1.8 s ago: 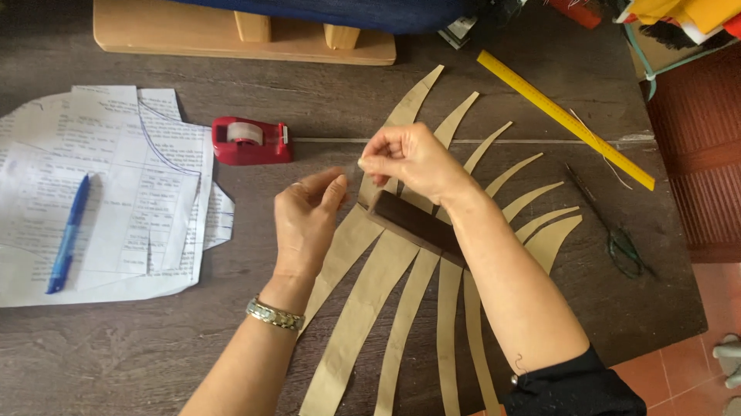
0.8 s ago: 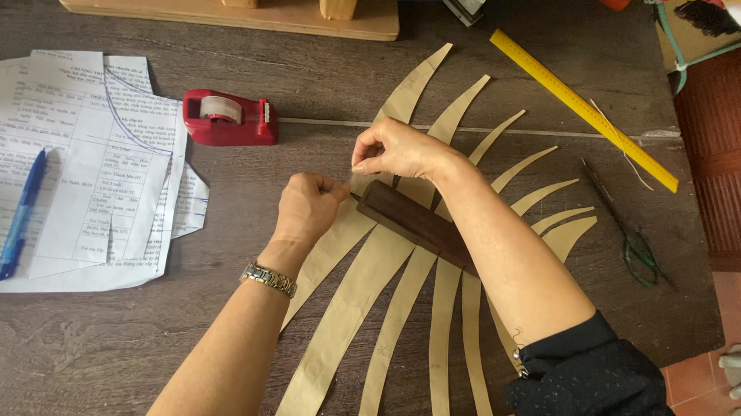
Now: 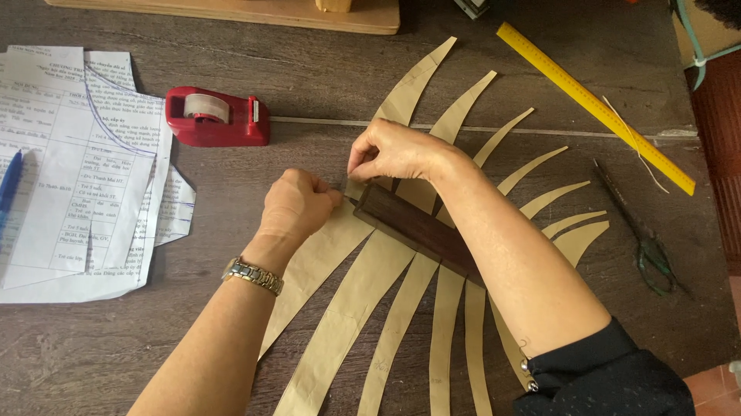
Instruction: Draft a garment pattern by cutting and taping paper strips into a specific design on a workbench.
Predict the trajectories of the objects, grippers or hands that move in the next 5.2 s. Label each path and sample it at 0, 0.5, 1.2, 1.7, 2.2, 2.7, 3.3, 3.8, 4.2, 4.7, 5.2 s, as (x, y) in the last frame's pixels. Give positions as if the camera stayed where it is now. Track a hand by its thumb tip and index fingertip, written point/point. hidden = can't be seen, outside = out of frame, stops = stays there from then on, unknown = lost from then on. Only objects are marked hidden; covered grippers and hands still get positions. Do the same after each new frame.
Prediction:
dark wooden weight bar: (430, 235) (430, 235) (430, 235) (430, 235) (430, 235) (430, 235) (430, 235) (444, 244) (455, 250) (460, 254) (460, 261)
left hand: (335, 199)/(334, 205) (344, 206)/(335, 211) (345, 211)/(340, 211) (341, 211)/(339, 213) (346, 211)/(345, 209) (343, 214)/(349, 199) (344, 228)/(345, 214) (340, 230)/(342, 232) (343, 229)/(346, 217) (334, 242)/(345, 206) (145, 335)/(136, 296)
right hand: (345, 184)/(348, 179) (346, 189)/(351, 185) (351, 190)/(354, 190) (350, 187)/(356, 189) (353, 189)/(359, 192) (352, 187)/(361, 191) (363, 159)/(364, 164) (459, 260)/(460, 224) (448, 269)/(455, 224) (445, 269)/(455, 222) (434, 265)/(444, 218)

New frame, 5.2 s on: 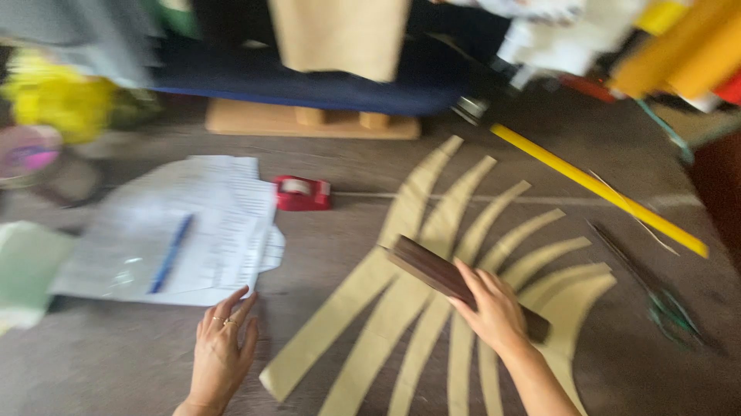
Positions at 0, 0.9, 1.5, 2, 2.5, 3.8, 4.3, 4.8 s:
dark wooden weight bar: (465, 288) (289, 306) stops
left hand: (253, 322)/(254, 294) outside outside outside outside outside outside outside
right hand: (451, 298)/(457, 262) (337, 296)/(329, 282) unknown

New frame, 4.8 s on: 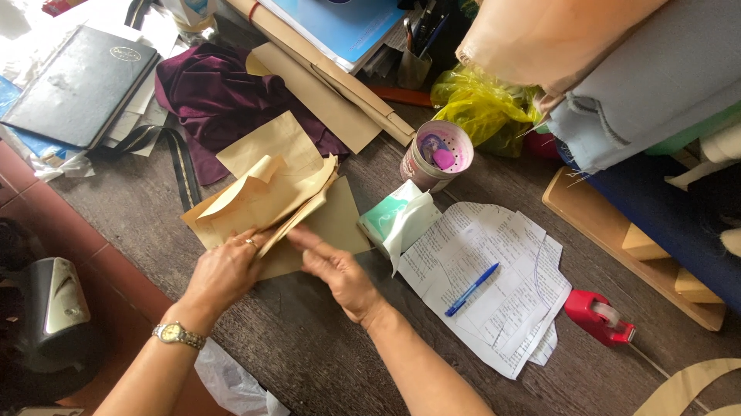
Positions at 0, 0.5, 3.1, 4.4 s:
stack of kraft paper scraps: (264, 201) (262, 189) (349, 238) hidden
curved kraft paper sheet: (324, 224) (324, 224) outside outside
left hand: (265, 261)/(268, 242) (241, 244)/(251, 225) (365, 323)/(377, 311) outside
right hand: (301, 252)/(289, 229) (348, 248)/(345, 249) outside outside

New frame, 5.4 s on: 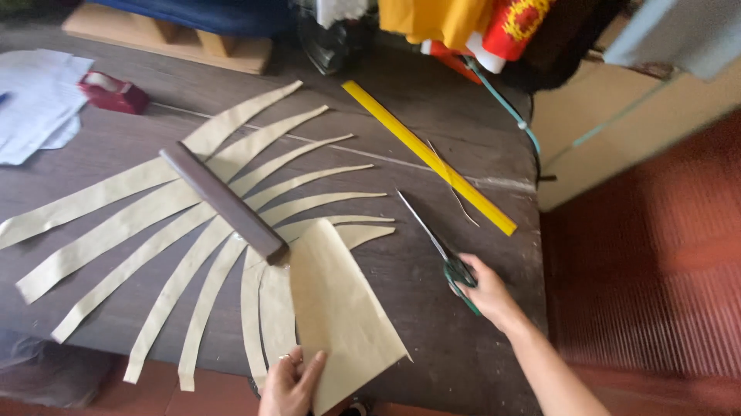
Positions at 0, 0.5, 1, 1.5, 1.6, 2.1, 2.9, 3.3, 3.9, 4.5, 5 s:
curved kraft paper sheet: (339, 312) (364, 307) (363, 285) (379, 293) (377, 292) (380, 289) (399, 315) (401, 324) (406, 337) (417, 347) (372, 292)
green-handled scissors: (447, 258) (513, 342) (523, 403) (490, 367) (488, 366) (486, 369) (482, 368) (484, 369) (476, 354) (468, 340) (473, 296)
left hand: (323, 354)/(325, 359) (361, 350)/(363, 340) (376, 330)/(377, 328) (391, 342)/(389, 330) (389, 341)/(389, 330) (389, 340)/(389, 331) (403, 367)/(406, 362) (405, 370)/(408, 363) (413, 383)/(413, 385) (417, 392)/(417, 394) (380, 327)/(379, 329)
right hand: (452, 284)/(455, 257) (503, 382)/(503, 364) outside/(529, 397) (498, 385)/(475, 380) (496, 385)/(476, 378) (482, 382)/(500, 395) (487, 379)/(455, 344) (496, 380)/(453, 344) (483, 364)/(444, 324) (479, 351)/(445, 316) (459, 313)/(479, 295)

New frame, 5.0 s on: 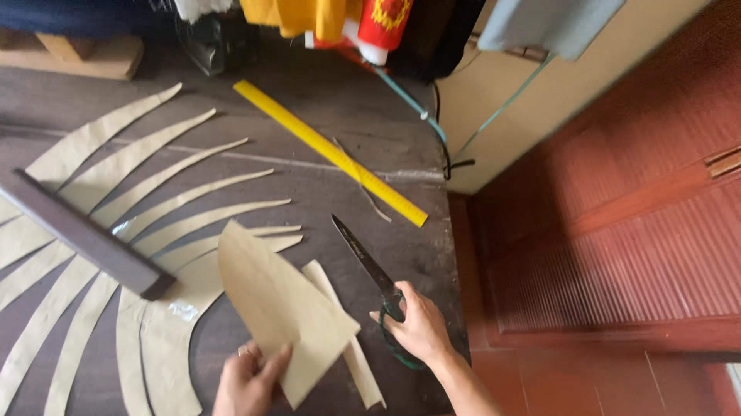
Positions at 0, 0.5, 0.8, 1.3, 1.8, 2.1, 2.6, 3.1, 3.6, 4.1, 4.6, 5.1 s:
curved kraft paper sheet: (282, 310) (340, 175) (342, 164) stops
green-handled scissors: (387, 294) (397, 275) (396, 274) (400, 279) stops
left hand: (288, 349)/(290, 350) (349, 203)/(330, 200) (264, 264)/(269, 257) outside outside outside outside outside outside outside outside outside
right hand: (372, 315)/(392, 292) (400, 298)/(409, 270) (399, 296)/(410, 268) (215, 280)/(216, 260) (212, 312)/(215, 297) (222, 309)/(224, 296) (208, 320)/(213, 306) (120, 309)/(133, 297) (201, 328)/(205, 319) (214, 327)/(223, 340) (209, 330)/(218, 348) (214, 331)/(222, 348)

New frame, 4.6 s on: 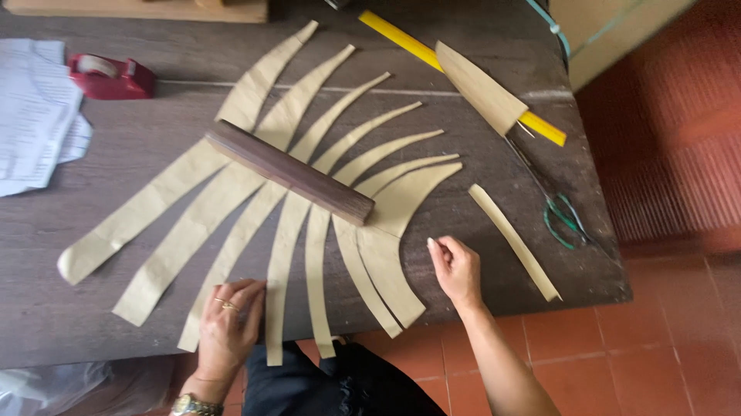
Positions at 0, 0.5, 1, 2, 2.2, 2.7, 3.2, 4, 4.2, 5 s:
left hand: (262, 295)/(264, 281) (257, 290)/(260, 277) (251, 285)/(238, 263) (141, 267)/(131, 246) (138, 263)/(128, 243) (295, 254)/(299, 227) (309, 228)/(313, 213) (327, 233)/(332, 218) (326, 236)/(330, 221) (321, 232)/(330, 216)

